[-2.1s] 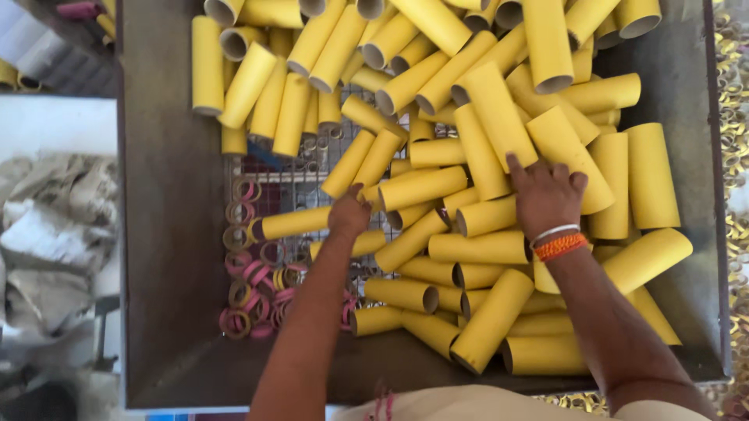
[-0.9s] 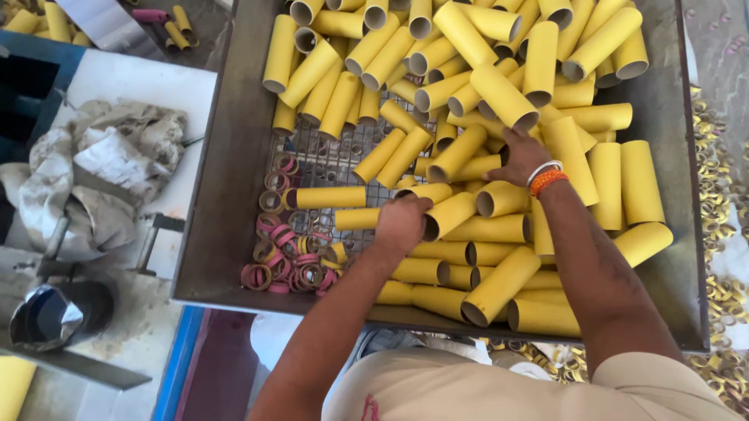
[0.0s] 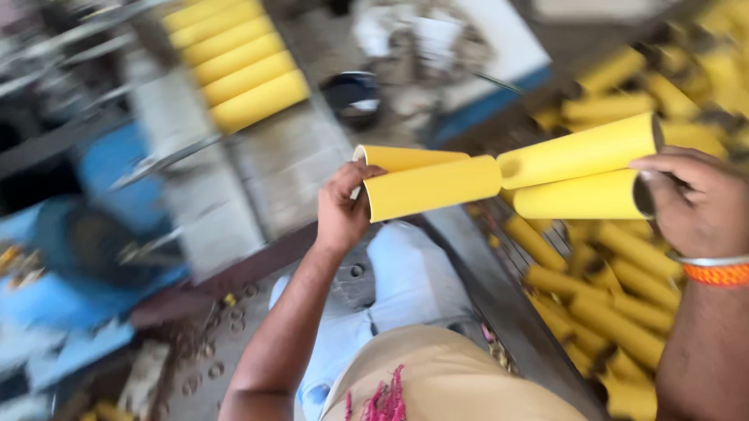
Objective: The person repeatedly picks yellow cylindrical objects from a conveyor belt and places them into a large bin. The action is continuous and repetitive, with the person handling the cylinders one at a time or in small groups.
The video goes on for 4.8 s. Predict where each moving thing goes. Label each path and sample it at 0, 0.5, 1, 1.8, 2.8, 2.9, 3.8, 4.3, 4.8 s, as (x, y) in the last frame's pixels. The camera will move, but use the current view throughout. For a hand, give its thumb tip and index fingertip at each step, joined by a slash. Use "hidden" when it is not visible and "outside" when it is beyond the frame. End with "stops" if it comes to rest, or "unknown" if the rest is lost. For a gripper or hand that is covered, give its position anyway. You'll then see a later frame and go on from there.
pair of yellow cardboard tubes: (427, 180) (264, 124) (270, 92) (270, 92) (270, 92) (270, 92) hidden hidden hidden
pair of yellow cardboard tubes: (579, 172) (308, 163) (262, 110) stops
pair of yellow cardboard tubes: hidden hidden hidden (486, 206) (525, 210) (529, 218) (454, 183) (269, 212) (284, 147)
pair of yellow cardboard tubes: hidden hidden hidden (603, 253) (577, 245) (579, 249) (576, 195) (505, 182) (461, 211)
left hand: (367, 187)/(377, 173) (223, 138)/(230, 124) (195, 131)/(211, 105) (444, 216)/(462, 209) (499, 195)/(501, 192) (496, 199)/(501, 198) (386, 184)/(398, 170) (231, 228)/(233, 214) (234, 189)/(220, 158)
right hand: (648, 175)/(642, 167) (352, 130)/(337, 125) (447, 150)/(440, 133) (624, 260)/(657, 254) (604, 234)/(614, 223) (602, 232)/(611, 222) (620, 181)/(628, 168) (571, 158)/(585, 141) (517, 181)/(524, 155)

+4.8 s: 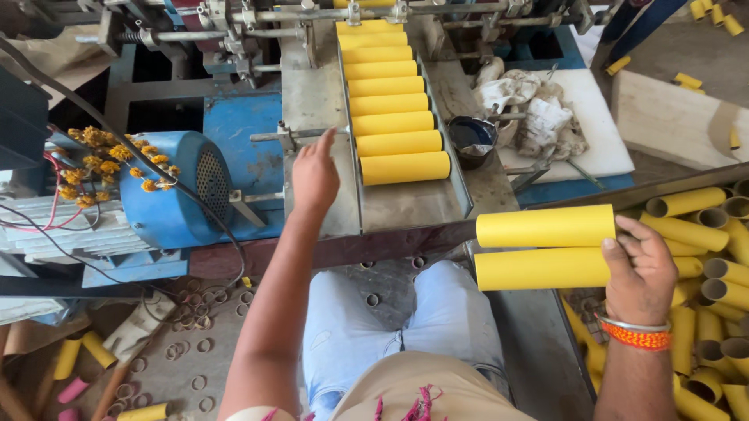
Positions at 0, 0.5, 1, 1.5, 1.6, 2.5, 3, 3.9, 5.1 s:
pair of yellow cardboard tubes: (544, 248) (481, 220) (430, 186) (400, 173) (388, 146) stops
bunch of three yellow cardboard tubes: hidden hidden hidden hidden hidden (548, 253) (560, 255) (597, 241) (427, 186)
left hand: (332, 160)/(335, 128) (358, 213)/(355, 199) (406, 228)/(390, 177) (403, 213)/(397, 172) (440, 219)/(439, 178) (552, 280)/(552, 261) (562, 287)/(554, 270) (577, 236)/(592, 162) (397, 243)/(396, 187)
right hand: (604, 239)/(618, 219) (536, 204)/(542, 182) (469, 169)/(472, 151) (548, 239)/(552, 230) (562, 274)/(568, 261) (580, 245)/(581, 243) (590, 249)/(606, 257) (641, 274)/(655, 224) (470, 190)/(478, 153)

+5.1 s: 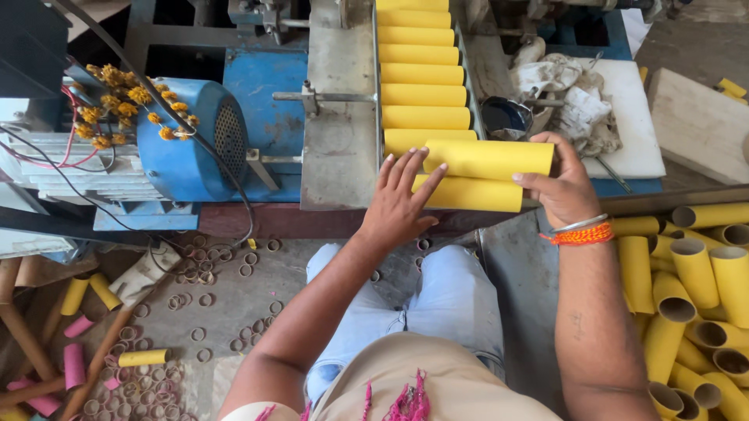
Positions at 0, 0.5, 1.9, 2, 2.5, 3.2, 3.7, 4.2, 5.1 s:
bunch of three yellow cardboard tubes: (474, 167) (437, 160) (425, 100) stops
pair of yellow cardboard tubes: hidden hidden (563, 235) (580, 241) (645, 207) (448, 160) (433, 152) (428, 120) (428, 120)
pair of yellow cardboard tubes: hidden hidden hidden hidden hidden hidden hidden (575, 259) (634, 316)
left hand: (433, 222)/(445, 164) (433, 213)/(455, 145) (542, 312)/(567, 276) (543, 309)/(568, 275) (493, 235)/(505, 198) (435, 197)/(430, 144) (426, 190)/(432, 146) (579, 287)/(585, 258) (583, 279)/(596, 245)
right hand: (520, 176)/(534, 139) (459, 163)/(477, 135) (578, 238)/(592, 231) (588, 251)/(596, 244) (713, 230)/(718, 226) (487, 148)/(493, 129) (603, 227)/(608, 219) (546, 291)/(562, 268) (686, 333)/(689, 312)

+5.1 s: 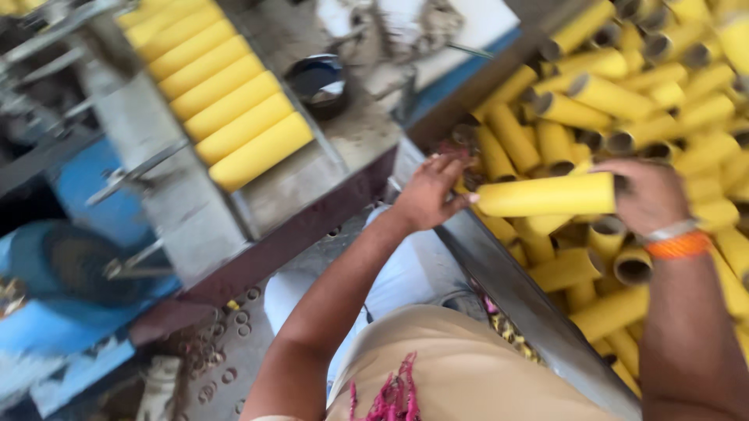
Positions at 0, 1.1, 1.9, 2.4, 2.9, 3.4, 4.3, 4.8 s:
pair of yellow cardboard tubes: (547, 199) (283, 176) (248, 143) stops
pair of yellow cardboard tubes: hidden hidden (506, 153) (504, 155) (499, 136) (355, 180) (264, 171) (245, 144)
left hand: (474, 200)/(470, 160) (284, 207)/(273, 182) (479, 212)/(477, 188) (471, 215)/(469, 195) (416, 235)/(406, 203) (340, 252)/(306, 230) (271, 214)/(252, 186) (445, 221)/(442, 184)
right hand: (596, 188)/(590, 168) (342, 140)/(329, 127) (504, 197)/(521, 171) (517, 172)/(515, 167) (569, 127)/(562, 123) (416, 152)/(416, 137) (429, 139)/(426, 126) (462, 211)/(460, 201)

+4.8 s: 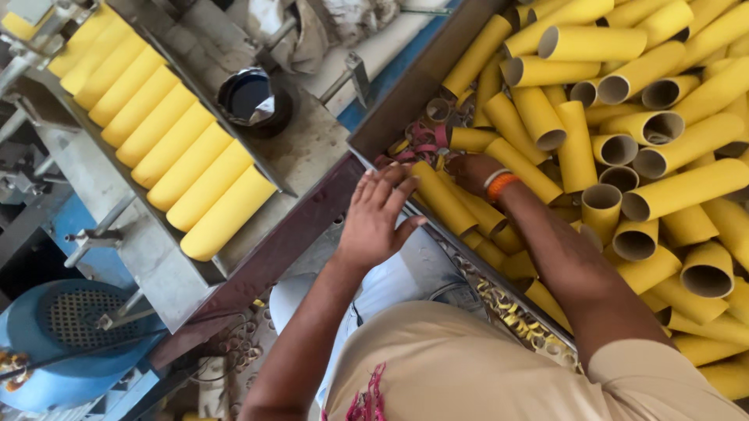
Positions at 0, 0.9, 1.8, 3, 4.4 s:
yellow cardboard tube: (474, 140) (471, 139) (308, 189) (198, 170) (198, 170)
yellow cardboard tube: (442, 198) (484, 226) (275, 314) (241, 232) (192, 171)
left hand: (422, 219)/(410, 181) (437, 218)/(430, 185) (305, 236)/(267, 183) (272, 224)/(256, 189) (449, 150)/(437, 132)
right hand: (456, 181)/(453, 169) (481, 193)/(487, 172) (361, 196)/(356, 171) (417, 159)/(413, 143) (474, 116)/(475, 91)

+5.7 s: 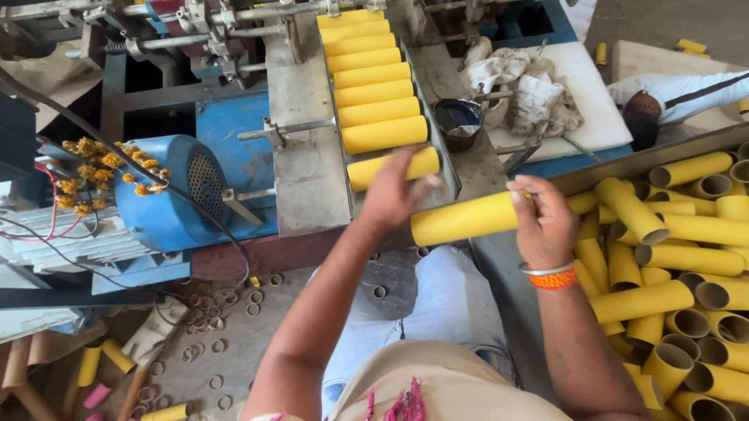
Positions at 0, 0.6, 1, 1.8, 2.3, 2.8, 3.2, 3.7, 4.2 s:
yellow cardboard tube: (392, 170) (382, 109) stops
yellow cardboard tube: (468, 219) (388, 169) (388, 128) stops
yellow cardboard tube: hidden hidden hidden (594, 194) (629, 189) (407, 170) (392, 135) stops
yellow cardboard tube: hidden hidden hidden (568, 248) (634, 236) (537, 217) (489, 198) (397, 172) (400, 138)
left hand: (435, 185)/(424, 149) (402, 188)/(406, 145) (523, 230)/(538, 197) (548, 273)/(560, 245) (574, 240)/(576, 185) (415, 191)/(418, 152) (458, 204)/(447, 160) (406, 190)/(410, 153) (558, 231)/(563, 205)
right hand: (512, 194)/(516, 177) (591, 228)/(603, 208) (581, 260)/(590, 243) (564, 189)/(562, 192) (667, 209)/(673, 194) (593, 176)/(599, 163) (535, 168)/(538, 153) (577, 206)/(579, 193) (542, 230)/(546, 198)

